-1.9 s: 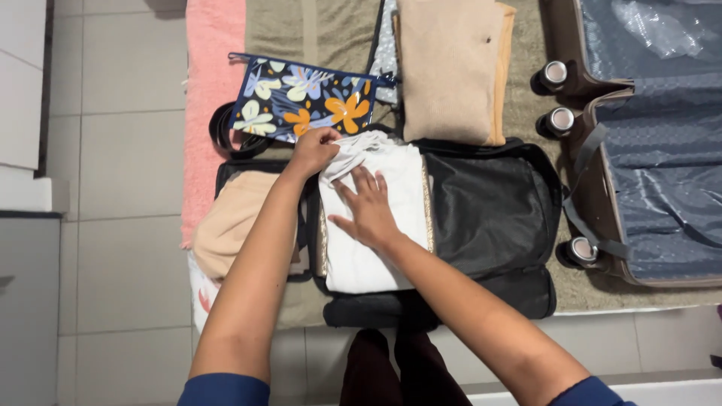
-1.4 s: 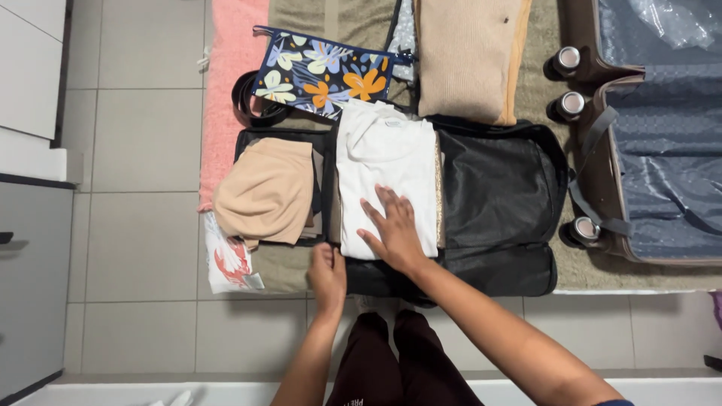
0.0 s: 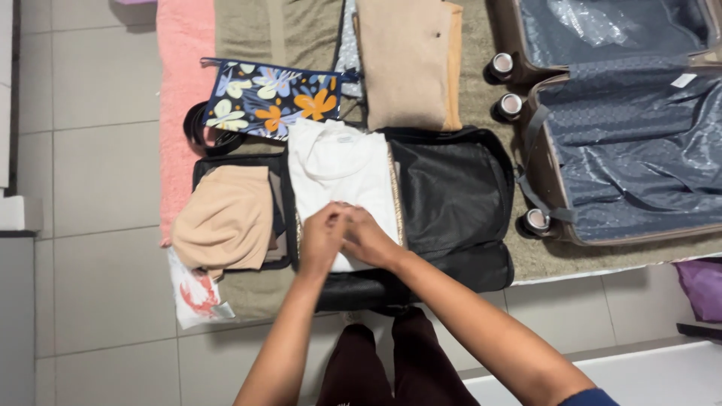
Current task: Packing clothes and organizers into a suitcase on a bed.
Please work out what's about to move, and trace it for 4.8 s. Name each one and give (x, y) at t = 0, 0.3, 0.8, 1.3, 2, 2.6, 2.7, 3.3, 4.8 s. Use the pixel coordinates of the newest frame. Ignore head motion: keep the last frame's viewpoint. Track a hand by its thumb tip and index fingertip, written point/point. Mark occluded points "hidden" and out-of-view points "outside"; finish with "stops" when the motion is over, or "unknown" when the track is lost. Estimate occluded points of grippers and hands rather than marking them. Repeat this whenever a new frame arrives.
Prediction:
beige folded sweater: (406, 56) (406, 56) (406, 56) (428, 24) outside outside outside outside (433, 195)
mustard cable-knit sweater: (455, 65) (455, 65) (455, 65) (455, 65) (416, 67) (426, 57) (424, 59) (421, 5) (502, 173)
left hand: (347, 210)/(347, 215) (404, 151)/(400, 149) (382, 98)/(358, 112) (369, 92)/(364, 97) (388, 100)/(387, 107) (426, 90)/(409, 97) (419, 92)/(400, 100) (388, 16)/(381, 15) (394, 252)/(398, 255)
right hand: (341, 239)/(333, 210) (442, 153)/(441, 148) (432, 86)/(431, 89) (459, 19)/(442, 27) outside outside outside outside (463, 228)/(460, 210)

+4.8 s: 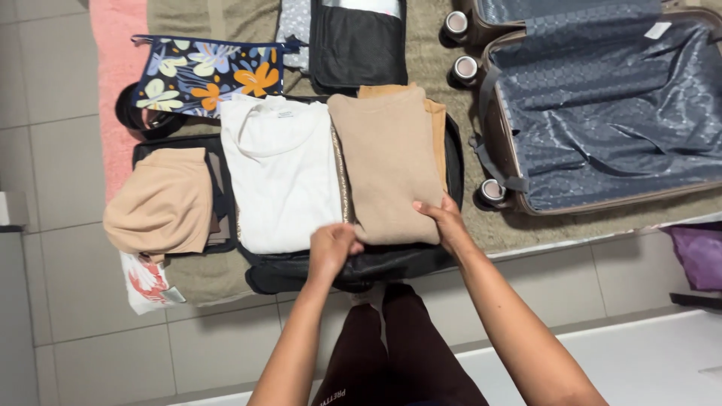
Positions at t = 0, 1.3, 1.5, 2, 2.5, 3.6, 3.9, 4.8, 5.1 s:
mustard cable-knit sweater: (435, 141) (444, 162) stops
large black packing cube: (350, 197) (358, 185) (360, 177) (361, 180) (352, 198) stops
left hand: (354, 229)/(359, 232) (431, 126)/(413, 102) (431, 123)/(409, 94) (363, 82)/(363, 80) (394, 172)/(362, 145) (371, 177)/(351, 155) (310, 177)/(295, 156) (29, 147)/(19, 118) (53, 58)/(46, 30)
right hand: (420, 202)/(422, 184) (433, 76)/(432, 70) (438, 67)/(438, 62) (434, 98)/(443, 82) (422, 155)/(444, 144) (388, 162)/(399, 142) (314, 171)/(318, 152) (95, 83)/(104, 72) (82, 4)/outside

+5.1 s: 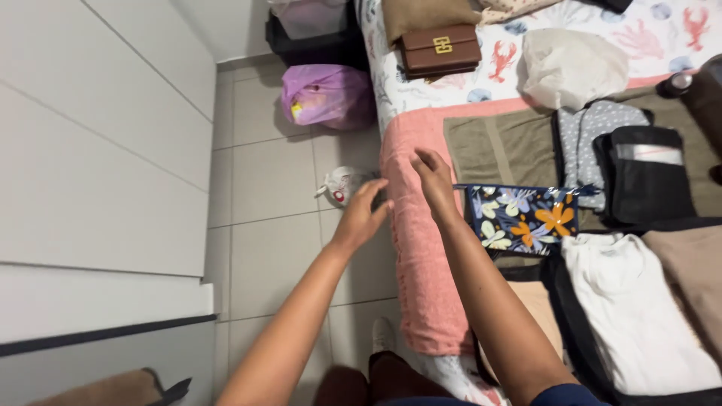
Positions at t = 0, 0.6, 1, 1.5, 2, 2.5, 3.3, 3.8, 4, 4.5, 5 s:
brown fuzzy knit sweater: (426, 14) (426, 14) (400, 61) (405, 28) (453, 132) (549, 351) outside outside outside outside outside
left hand: (391, 203)/(387, 179) (347, 58)/(343, 64) (364, 61)/(369, 75) (383, 29)/(388, 34) (383, 113)/(401, 122) (451, 266)/(469, 260) outside outside outside outside outside
right hand: (413, 156)/(414, 147) (429, 60)/(415, 69) (401, 76)/(394, 79) (411, 87)/(399, 81) (483, 113)/(468, 101) outside/(667, 392) outside outside outside outside outside

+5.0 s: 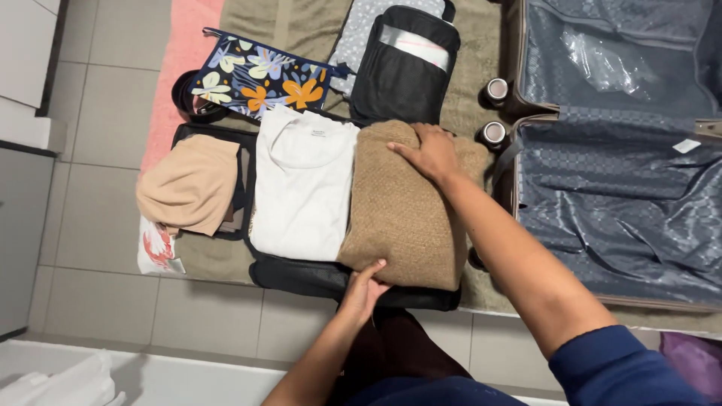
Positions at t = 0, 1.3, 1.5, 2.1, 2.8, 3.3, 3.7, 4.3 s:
large black packing cube: (352, 212) (352, 212) (352, 212) (352, 212) (363, 214) (365, 271) (375, 224) (369, 220)
left hand: (382, 262)/(382, 251) (416, 199)/(402, 167) (423, 161)/(412, 134) (412, 163)/(394, 137) (447, 267)/(448, 222) (438, 262)/(445, 222) (365, 257)/(354, 215) (274, 231)/(280, 213)
right hand: (391, 149)/(410, 129) (418, 167)/(437, 143) (435, 164)/(454, 144) (425, 175)/(461, 149) (468, 277)/(472, 271) (467, 317)/(466, 312) (480, 215)/(471, 207) (494, 204)/(471, 190)

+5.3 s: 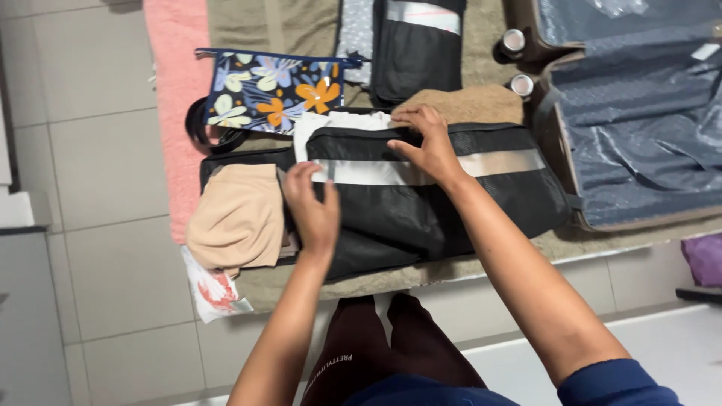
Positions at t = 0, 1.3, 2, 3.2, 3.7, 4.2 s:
large black packing cube: (423, 194) (414, 178) (411, 176) (415, 174) (420, 183) (409, 184)
left hand: (334, 184)/(323, 172) (546, 201)/(549, 174) (527, 218)/(526, 216) (495, 87)/(495, 79) (519, 105)/(509, 98) (507, 108)/(502, 107)
right hand: (395, 144)/(400, 121) (523, 214)/(516, 198) (538, 218)/(536, 215) (534, 115)/(538, 112) (524, 104)/(528, 99) (500, 128)/(496, 125)

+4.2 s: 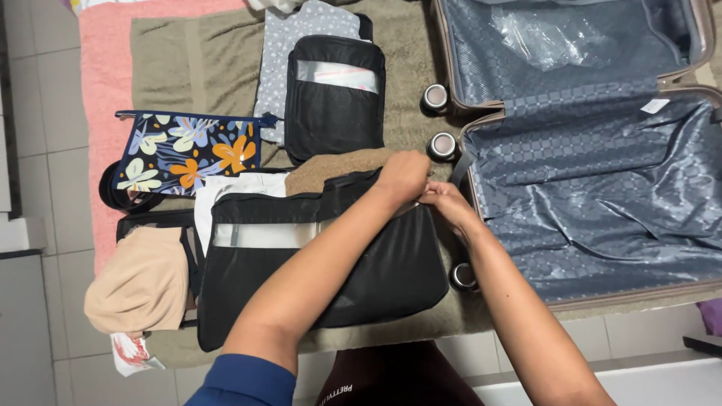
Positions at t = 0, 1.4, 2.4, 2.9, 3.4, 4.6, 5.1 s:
large black packing cube: (322, 254) (323, 265) (313, 268) (317, 262) (313, 259) (325, 249) (327, 242)
left hand: (423, 177)/(418, 174) (413, 169)/(406, 165) (374, 179)/(368, 168) (386, 198)/(373, 164) (373, 199)/(359, 176) (368, 167)/(364, 167) (392, 168)/(398, 162)
right hand: (415, 198)/(411, 194) (417, 184)/(416, 183) (373, 165)/(371, 159) (375, 157)/(369, 150) (377, 154)/(377, 149) (416, 152)/(416, 156) (423, 138)/(424, 130)

